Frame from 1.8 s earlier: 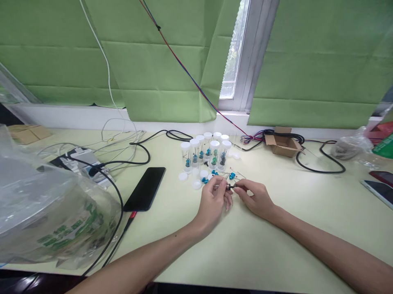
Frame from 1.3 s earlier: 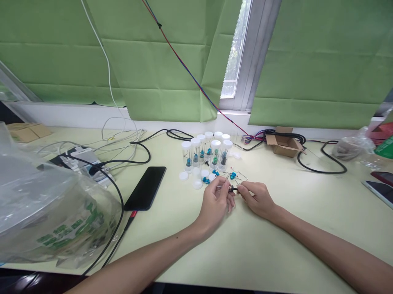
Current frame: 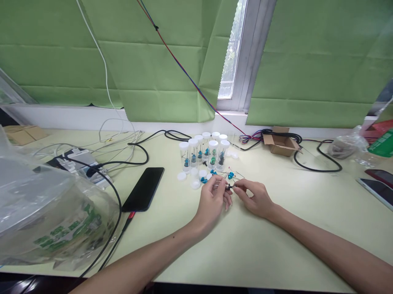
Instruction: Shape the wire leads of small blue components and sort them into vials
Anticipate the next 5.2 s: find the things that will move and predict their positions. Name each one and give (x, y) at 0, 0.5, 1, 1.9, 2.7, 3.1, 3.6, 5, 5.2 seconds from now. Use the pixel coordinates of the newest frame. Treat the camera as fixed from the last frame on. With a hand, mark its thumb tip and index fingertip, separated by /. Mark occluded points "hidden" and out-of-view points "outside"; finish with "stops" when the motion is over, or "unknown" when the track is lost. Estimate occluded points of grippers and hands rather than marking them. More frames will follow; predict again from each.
right hand: (236, 188)/(235, 192) (236, 186)/(234, 191) (234, 190)/(231, 187) (235, 187)/(238, 198) (233, 191)/(231, 191) (233, 189)/(236, 197) (232, 189)/(229, 188) stops

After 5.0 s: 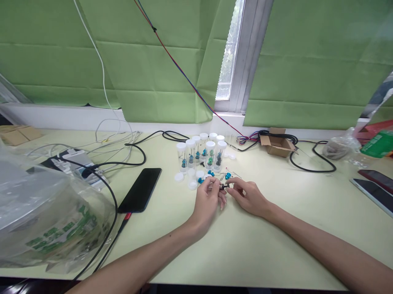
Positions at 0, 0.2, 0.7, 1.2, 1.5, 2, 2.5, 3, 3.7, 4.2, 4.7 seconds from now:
right hand: (228, 189)/(226, 187) (228, 191)/(225, 186) (230, 189)/(228, 191) (230, 189)/(236, 198) (230, 188)/(239, 199) (229, 191)/(225, 186) (230, 188)/(231, 195) (230, 188)/(236, 198) (229, 190)/(227, 190) (230, 188)/(233, 198) (228, 190)/(227, 189)

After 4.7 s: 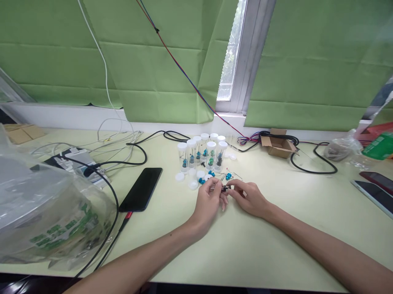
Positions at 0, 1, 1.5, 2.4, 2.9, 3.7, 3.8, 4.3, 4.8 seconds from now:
right hand: (229, 191)/(227, 190) (230, 189)/(230, 195) (229, 191)/(226, 189) (231, 187)/(238, 200) (228, 192)/(226, 188) (230, 189)/(236, 200) (231, 189)/(235, 199) (229, 192)/(226, 187) (230, 190)/(229, 192)

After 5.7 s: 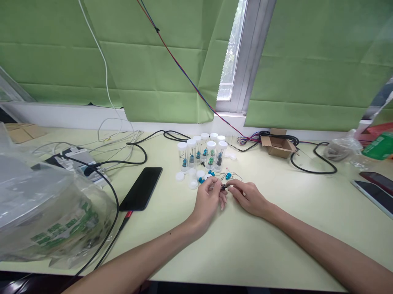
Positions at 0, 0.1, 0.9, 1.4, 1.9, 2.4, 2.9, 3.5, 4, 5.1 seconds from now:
right hand: (230, 188)/(227, 190) (229, 189)/(225, 185) (230, 190)/(228, 192) (231, 189)/(235, 200) (231, 188)/(238, 200) (229, 192)/(227, 189) (230, 190)/(230, 194) (230, 189)/(237, 199) (229, 191)/(226, 186) (230, 189)/(233, 199)

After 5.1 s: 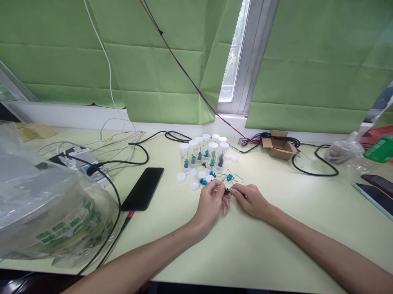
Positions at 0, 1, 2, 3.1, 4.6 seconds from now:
right hand: (231, 190)/(234, 200) (230, 193)/(228, 190) (232, 190)/(239, 201) (231, 192)/(228, 192) (231, 194)/(228, 190)

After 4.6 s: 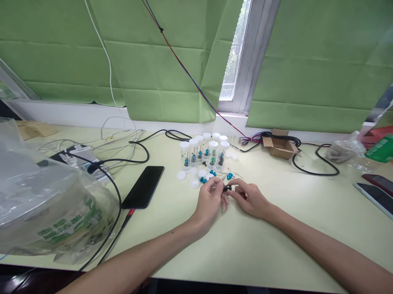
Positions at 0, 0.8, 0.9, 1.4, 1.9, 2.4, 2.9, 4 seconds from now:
right hand: (230, 192)/(228, 188) (232, 189)/(239, 200) (232, 189)/(240, 200) (229, 193)/(227, 188) (231, 190)/(228, 192) (231, 189)/(236, 199) (231, 189)/(229, 191) (232, 189)/(235, 200)

